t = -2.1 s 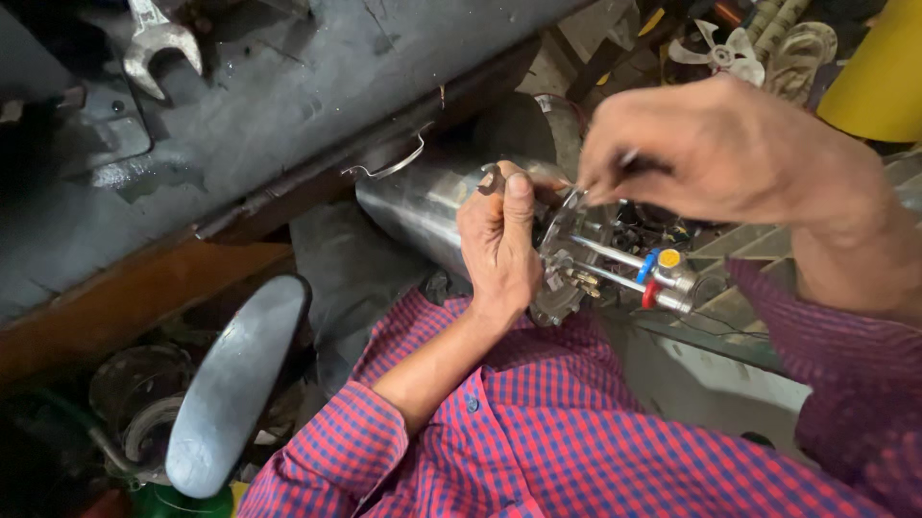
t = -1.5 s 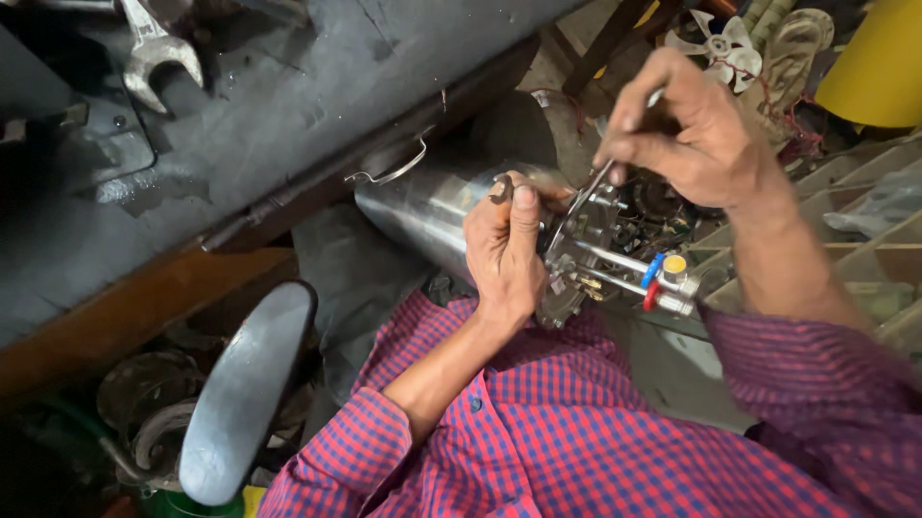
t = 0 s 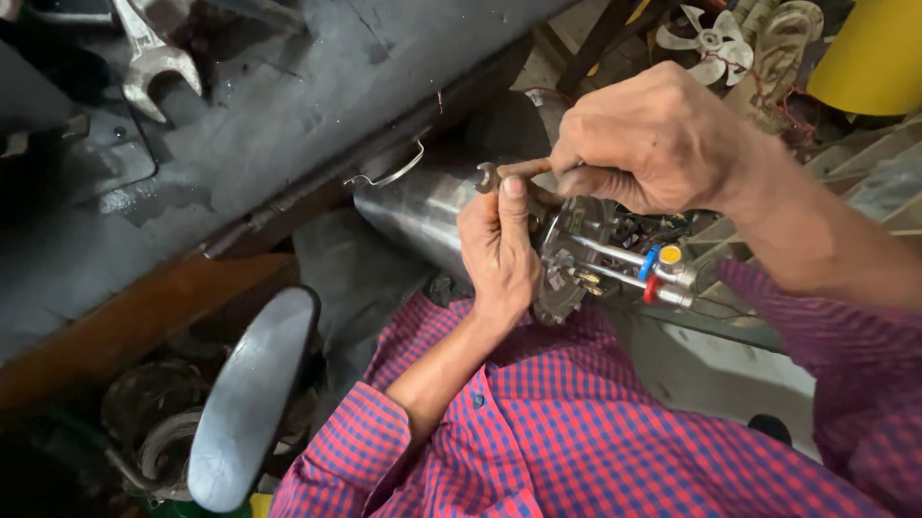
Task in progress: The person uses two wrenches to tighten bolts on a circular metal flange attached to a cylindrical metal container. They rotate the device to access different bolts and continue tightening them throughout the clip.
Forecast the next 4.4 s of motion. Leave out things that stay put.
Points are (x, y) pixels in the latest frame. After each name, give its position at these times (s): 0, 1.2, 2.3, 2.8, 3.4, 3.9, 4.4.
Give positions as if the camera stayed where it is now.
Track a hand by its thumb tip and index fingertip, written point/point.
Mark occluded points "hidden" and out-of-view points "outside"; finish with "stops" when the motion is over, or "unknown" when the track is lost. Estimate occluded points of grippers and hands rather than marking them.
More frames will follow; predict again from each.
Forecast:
steel cylindrical tank with flange: (447, 214) (437, 216) (431, 216) (423, 216) stops
rusty open-end wrench: (494, 187) (485, 187) (474, 178) (472, 182) (472, 178) (472, 177) (482, 175)
silver ring wrench: (565, 201) (587, 181) (547, 213) (551, 205) (569, 194) (538, 221) (570, 191)
left hand: (514, 178)/(546, 168) (503, 175)/(528, 145) (491, 164)/(517, 135) (489, 168)/(524, 147) (491, 166)/(522, 136) (491, 167)/(519, 139) (501, 168)/(527, 139)
right hand: (557, 194)/(585, 169) (584, 213)/(618, 159) (576, 180)/(593, 168) (565, 198)/(586, 168) (573, 209)/(614, 167) (559, 195)/(579, 182) (556, 222)/(576, 167)

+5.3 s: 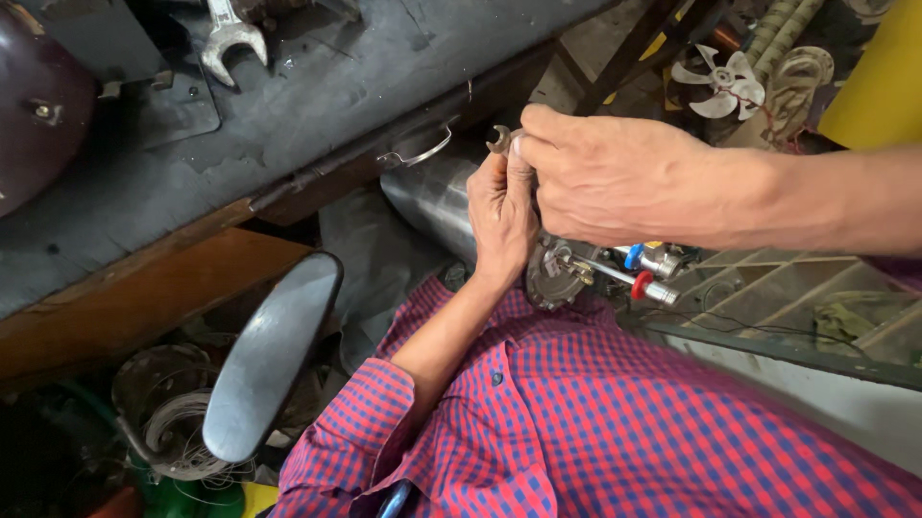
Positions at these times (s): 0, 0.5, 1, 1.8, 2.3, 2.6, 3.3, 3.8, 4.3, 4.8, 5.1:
steel cylindrical tank with flange: (455, 204) (454, 204) (451, 208) (495, 212) (480, 214) (480, 218) (485, 202) (456, 199) (442, 211) (459, 217) (453, 226)
rusty open-end wrench: (506, 151) (512, 155) (508, 162) (460, 227) (456, 260) (463, 253) (485, 237) (515, 191) (513, 157) (529, 201) (521, 206)
silver ring wrench: hidden hidden (565, 206) (651, 225) (657, 271) (656, 272) (674, 248) (680, 163) (698, 210) (695, 243) (621, 239)
left hand: (522, 145)/(542, 139) (530, 148)/(551, 128) (526, 152)/(552, 134) (445, 206)/(478, 191) (430, 237)/(470, 219) (441, 225)/(479, 212) (483, 223)/(516, 206) (530, 174)/(552, 154) (538, 158)/(557, 159) (558, 204)/(574, 202) (550, 213)/(562, 213)
right hand: (578, 199)/(609, 177) (581, 189)/(604, 171) (583, 213)/(607, 177) (634, 263)/(637, 220) (620, 323)/(610, 267) (620, 322)/(616, 266) (652, 287)/(642, 245) (686, 196)/(666, 181) (694, 239)/(672, 232) (698, 246)/(685, 234) (635, 249)/(622, 236)

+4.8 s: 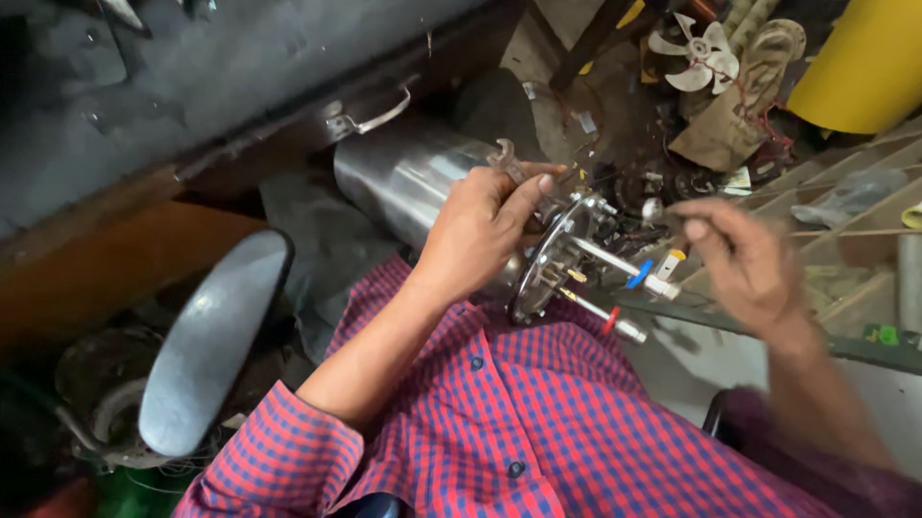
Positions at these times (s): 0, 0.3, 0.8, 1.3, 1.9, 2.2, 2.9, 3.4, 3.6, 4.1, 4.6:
steel cylindrical tank with flange: (439, 187) (433, 197) (432, 201) (433, 197) (434, 193) (440, 195) (441, 195) (444, 196) (444, 197) (445, 201) (442, 206)
rusty open-end wrench: (516, 171) (507, 176) (496, 183) (500, 188) (499, 191) (503, 192) (502, 193) (504, 198) (502, 200) (508, 204) (503, 212)
silver ring wrench: (684, 220) (612, 213) (567, 222) (616, 210) (609, 225) (593, 226) (613, 218) (613, 228) (612, 233) (603, 234) (593, 234)
left hand: (547, 175)/(563, 173) (538, 184)/(550, 185) (530, 189)/(546, 194) (531, 195)/(555, 197) (525, 193)/(553, 200) (528, 195)/(556, 203) (526, 198)/(555, 203) (527, 208)/(555, 207) (531, 210)/(559, 209) (539, 207)/(547, 220) (528, 215)/(548, 208)
right hand: (687, 223)/(674, 211) (625, 225)/(613, 211) (610, 215)/(603, 200) (618, 229)/(647, 193) (593, 231)/(610, 215) (598, 235)/(639, 210) (607, 240)/(651, 209) (591, 247)/(610, 235) (603, 257)/(637, 232) (594, 251)/(608, 246) (585, 250)/(613, 227)

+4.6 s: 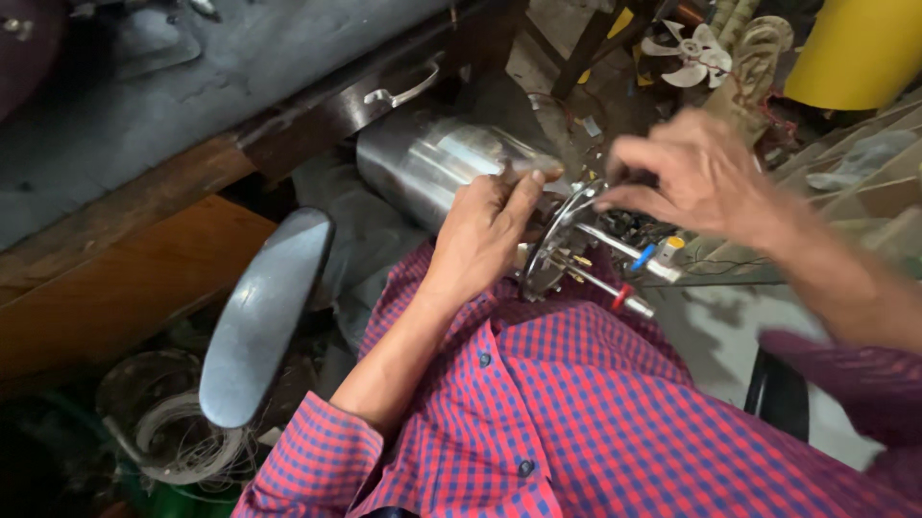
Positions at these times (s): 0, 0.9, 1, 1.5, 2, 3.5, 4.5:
silver ring wrench: (602, 194) (575, 214) (571, 217) (611, 197) (590, 196) hidden (590, 207)
left hand: (539, 173)/(557, 169) (543, 171)/(554, 176) (544, 169)/(556, 174) (542, 170)/(558, 169) (543, 174)/(558, 178) (546, 170)/(559, 173) (543, 177)/(535, 216)
right hand: (595, 209)/(621, 187) (602, 203)/(609, 182) (611, 203)/(619, 185) (617, 213)/(632, 189) (622, 183)/(636, 181) (593, 237)/(610, 223) (621, 191)/(621, 183)

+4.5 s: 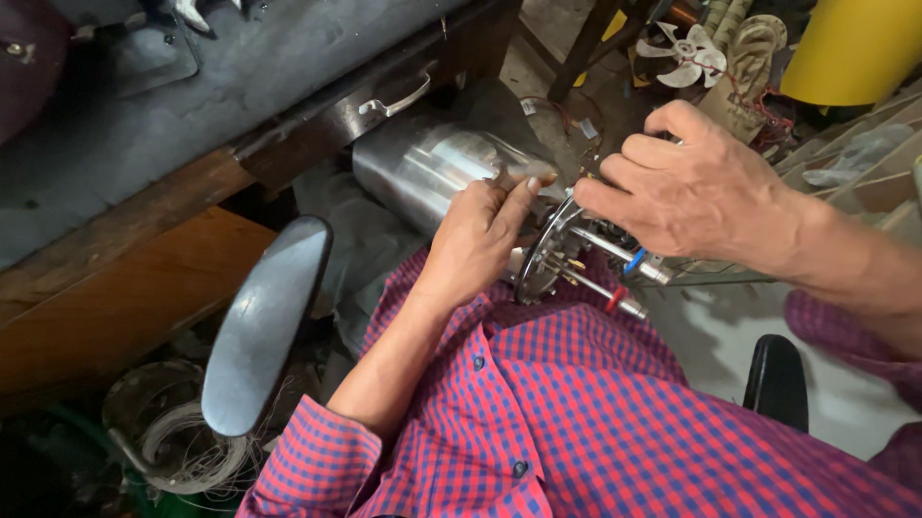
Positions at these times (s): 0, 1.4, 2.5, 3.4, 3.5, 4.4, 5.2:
silver ring wrench: (579, 210) hidden hidden (592, 212) (581, 212) (596, 201) (574, 214)
left hand: (533, 182)/(527, 221) (537, 180)/(545, 178) (544, 177)/(545, 187) (542, 179)/(559, 175) (544, 179)/(560, 174) (545, 191)/(549, 195) (541, 180)/(552, 180)
right hand: (609, 194)/(609, 187) (587, 205)/(590, 192) (585, 226)/(600, 206) (620, 208)/(621, 198) (621, 207)/(615, 201) (585, 218)/(595, 186) (606, 208)/(598, 200)

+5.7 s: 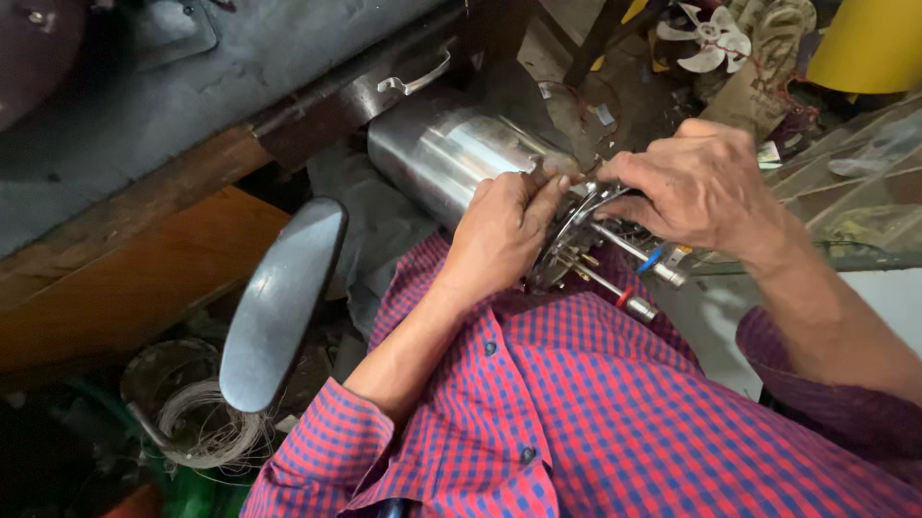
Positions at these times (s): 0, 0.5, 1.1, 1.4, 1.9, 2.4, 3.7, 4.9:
steel cylindrical tank with flange: (467, 164) (465, 165) (487, 158) (480, 156) (471, 154) (472, 162) (464, 157) (475, 149)
rusty open-end wrench: (540, 176) (538, 162) (502, 177) (510, 171) (521, 162) (501, 193) (530, 159) (545, 153)
silver ring wrench: (622, 190) (646, 211) (660, 206) (661, 189) (654, 179) (603, 193) (586, 199) hidden
left hand: (564, 176)/(569, 173) (559, 168)/(572, 166) (523, 174)/(544, 180) (534, 164)/(551, 165) (543, 164)/(553, 156) (527, 184)/(542, 166) (558, 150)/(566, 134) (571, 147)/(572, 153)
right hand: (592, 212)/(610, 173) (631, 261)/(648, 195) (629, 242)/(645, 198) (635, 226)/(649, 184) (629, 215)/(644, 171) (612, 205)/(629, 186) (600, 171)/(618, 174) (637, 157)/(658, 158)

